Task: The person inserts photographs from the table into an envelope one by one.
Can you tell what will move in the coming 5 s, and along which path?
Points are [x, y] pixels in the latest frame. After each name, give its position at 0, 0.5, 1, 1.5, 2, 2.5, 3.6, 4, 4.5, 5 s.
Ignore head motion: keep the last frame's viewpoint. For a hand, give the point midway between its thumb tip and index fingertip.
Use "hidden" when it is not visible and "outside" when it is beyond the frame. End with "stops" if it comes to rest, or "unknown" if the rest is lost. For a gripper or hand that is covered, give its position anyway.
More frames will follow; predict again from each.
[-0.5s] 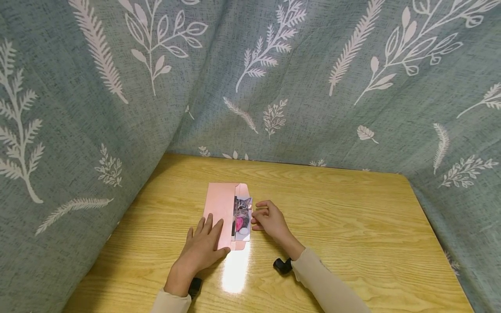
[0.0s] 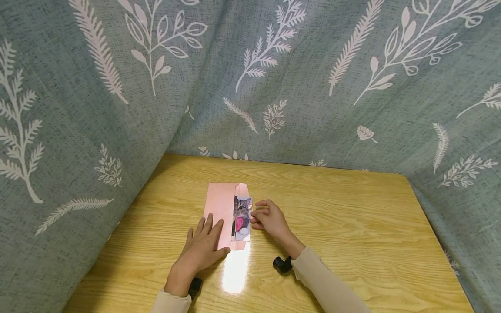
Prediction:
right hand: [249, 208] [248, 208] [245, 208] [243, 208] [240, 207] [238, 208] [234, 207] stops

